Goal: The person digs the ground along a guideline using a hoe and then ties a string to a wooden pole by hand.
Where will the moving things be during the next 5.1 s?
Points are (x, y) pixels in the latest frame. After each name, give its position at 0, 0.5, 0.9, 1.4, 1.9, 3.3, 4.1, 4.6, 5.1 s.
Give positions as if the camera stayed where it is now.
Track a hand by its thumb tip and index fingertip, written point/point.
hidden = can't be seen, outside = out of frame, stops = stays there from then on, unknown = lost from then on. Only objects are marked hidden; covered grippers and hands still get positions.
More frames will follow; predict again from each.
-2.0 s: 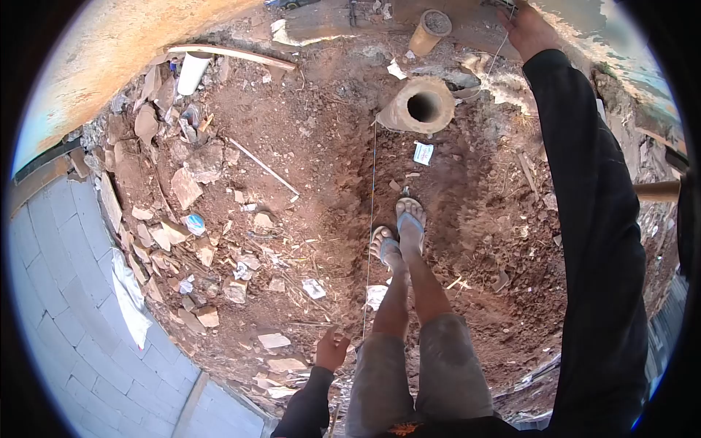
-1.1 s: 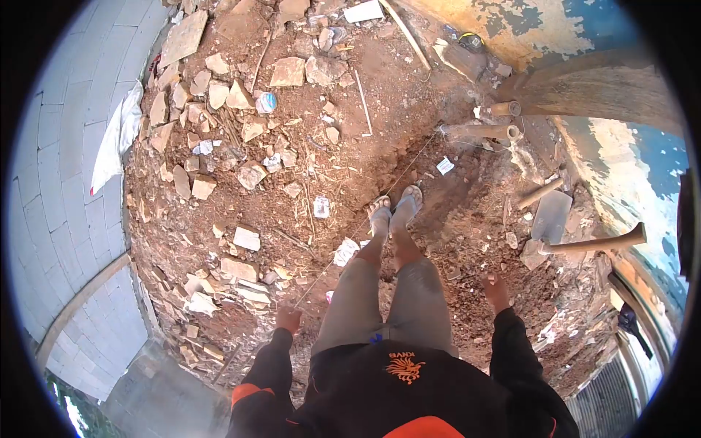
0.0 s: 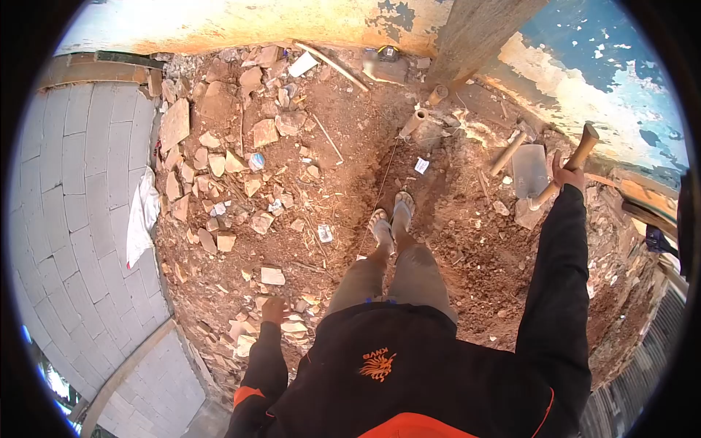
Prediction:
hoe with wooden handle: (556, 184) (566, 210) (490, 277) (417, 220) (408, 188) (410, 211) (407, 188) (404, 219) (403, 218)
left hand: (283, 297)/(283, 297) (314, 281)/(316, 283) (393, 338)/(401, 324) (368, 302)/(365, 293) (381, 241)/(379, 238) (374, 274)/(372, 272) (380, 253)/(378, 249) (374, 287)/(371, 284) (370, 287)/(367, 284)
right hand: (566, 158)/(562, 161) (597, 200)/(596, 201) (467, 286)/(485, 273) (396, 236)/(400, 238) (393, 198)/(396, 197) (390, 226)/(393, 225) (393, 200)/(399, 200) (386, 236)/(390, 236) (388, 234)/(393, 234)

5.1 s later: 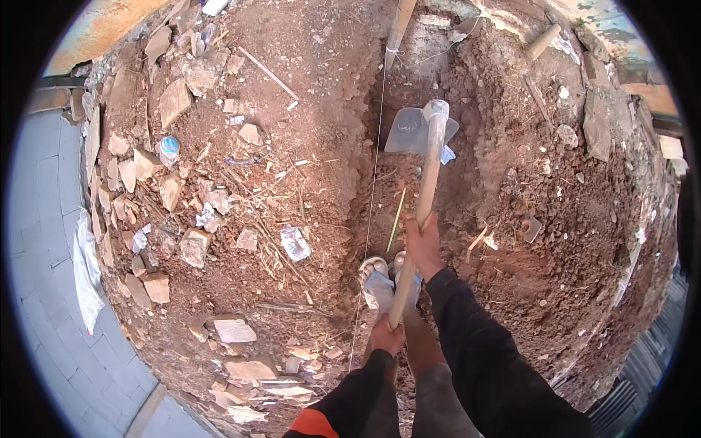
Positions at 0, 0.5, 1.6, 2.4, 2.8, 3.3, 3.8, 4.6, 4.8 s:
hoe with wooden handle: (428, 186) (415, 142) (430, 146) (424, 146) (410, 225) (412, 287) (399, 243) (400, 236) (399, 267)
left hand: (398, 322)/(393, 317) (402, 275)/(399, 272) (415, 286)/(406, 280) (425, 288)/(413, 281) (414, 342)/(403, 331) (400, 401)/(390, 390) (384, 356)/(377, 348) (395, 341)/(388, 328) (391, 365)/(382, 355)
right hand: (411, 218)/(420, 216) (401, 158)/(411, 158) (417, 160)/(425, 158) (416, 160)/(425, 157) (401, 225)/(412, 220) (402, 322)/(417, 308) (388, 258)/(406, 246) (393, 237)/(409, 227) (390, 271)/(403, 262)

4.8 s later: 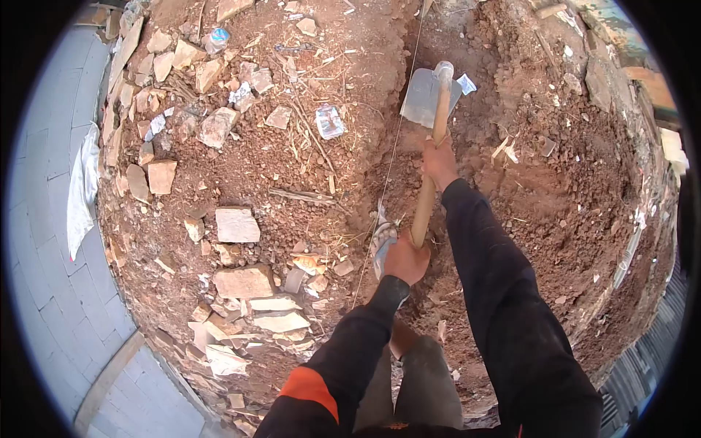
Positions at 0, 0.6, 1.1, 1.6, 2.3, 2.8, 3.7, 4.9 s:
hoe with wooden handle: (438, 131) (428, 198) (426, 249) (543, 306) (517, 299) (438, 161) (420, 189) (402, 254)
left hand: (423, 248)/(413, 240) (426, 316)/(414, 309) (437, 347)/(427, 350) (385, 354)/(385, 358) (467, 423)/(463, 417) (423, 277)/(413, 268) (408, 307)/(402, 304) (404, 355)/(397, 357)
right hand: (427, 140)/(437, 141) (417, 211)/(424, 210) (416, 261)/(421, 259) (531, 346)/(533, 327) (494, 358)/(506, 332) (429, 169)/(435, 169) (410, 207)/(427, 199) (393, 268)/(409, 260)

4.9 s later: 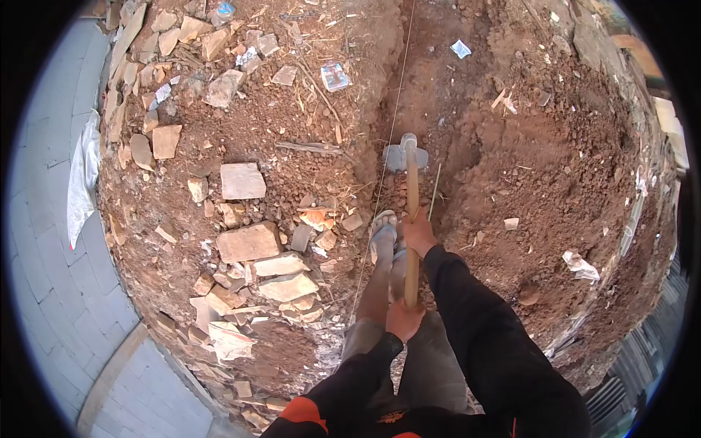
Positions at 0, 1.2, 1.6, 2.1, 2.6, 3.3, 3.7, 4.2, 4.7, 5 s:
hoe with wooden handle: (413, 197) (578, 277) (444, 150) (425, 143) (428, 210) (407, 239) (500, 269) (559, 363) (557, 325) (563, 323)
thin yellow-green stick: (435, 188) (435, 188) (435, 188) hidden hidden (418, 212) (457, 229) (471, 208) stops
left hand: (423, 304)/(414, 309) (445, 312)/(436, 324) (474, 296)/(464, 287) (443, 270)/(434, 265) (422, 332)/(412, 328) (380, 352)/(378, 358) (286, 379)/(283, 384) (289, 360)/(281, 362) (259, 394)/(265, 391) (279, 393)/(284, 390)
right hand: (405, 214)/(419, 208) (576, 387)/(585, 365) (472, 198)/(476, 187) (426, 181)/(440, 167) (416, 244)/(431, 233) (426, 292)/(431, 279) (519, 404)/(537, 379) outside (572, 401)/(570, 397) (581, 401)/(580, 394)

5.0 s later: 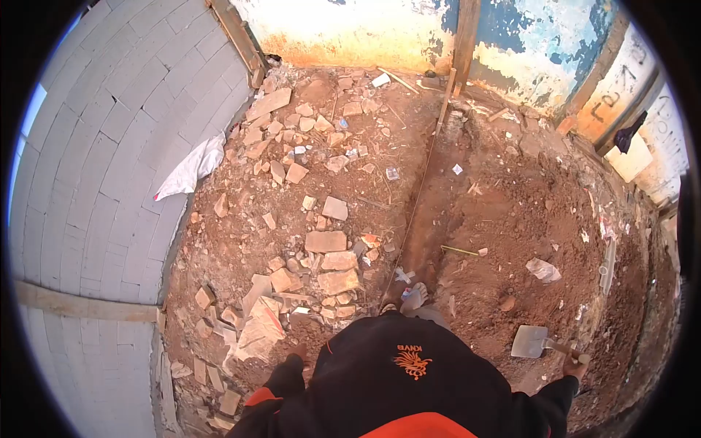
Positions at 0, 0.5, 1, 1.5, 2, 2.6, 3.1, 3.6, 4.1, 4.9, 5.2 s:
hoe with wooden handle: (554, 346) (549, 334) (549, 334) (549, 334) (549, 334) (549, 334) (549, 334) (561, 330) (558, 328) (383, 383) (297, 347)
left hand: (306, 345)/(308, 350) (314, 328)/(321, 333) (378, 376)/(388, 377) (399, 378)/(410, 379) (365, 384)/(378, 383) (408, 387)/(411, 387) (483, 376)/(492, 373) (556, 361)/(564, 367) (574, 341)/(577, 343) outside outside
right hand: (585, 355)/(581, 351) (471, 297)/(473, 302) (465, 186)/(467, 189) (419, 184)/(422, 186) (419, 220)/(415, 214) (389, 233)/(390, 226) (351, 214)/(356, 213) (306, 271)/(307, 268) (325, 274)/(325, 271) outside (252, 400)/(255, 398)

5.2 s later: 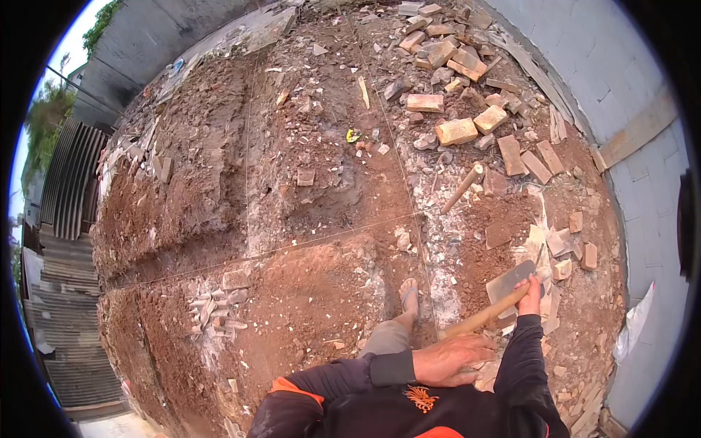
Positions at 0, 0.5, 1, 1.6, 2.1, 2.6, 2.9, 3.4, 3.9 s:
hoe with wooden handle: (498, 307) (538, 304) (479, 283) (457, 239) (436, 202) (347, 147) (337, 150) (415, 205) (436, 213)
left hand: (476, 369)/(494, 350) (286, 286)/(288, 288) (282, 302)/(284, 306) (280, 74)/(280, 80) (344, 52)/(342, 57) (398, 38)/(395, 39) (419, 68)/(416, 70) (369, 125)/(379, 134) (384, 152)/(385, 151)
right hand: (531, 272)/(529, 277) (528, 305)/(528, 308) (474, 292)/(481, 303) (460, 228)/(466, 238) (420, 210)/(421, 221) (355, 158)/(345, 161) (347, 167)/(342, 167) (414, 212)/(409, 213) (438, 193)/(433, 196)

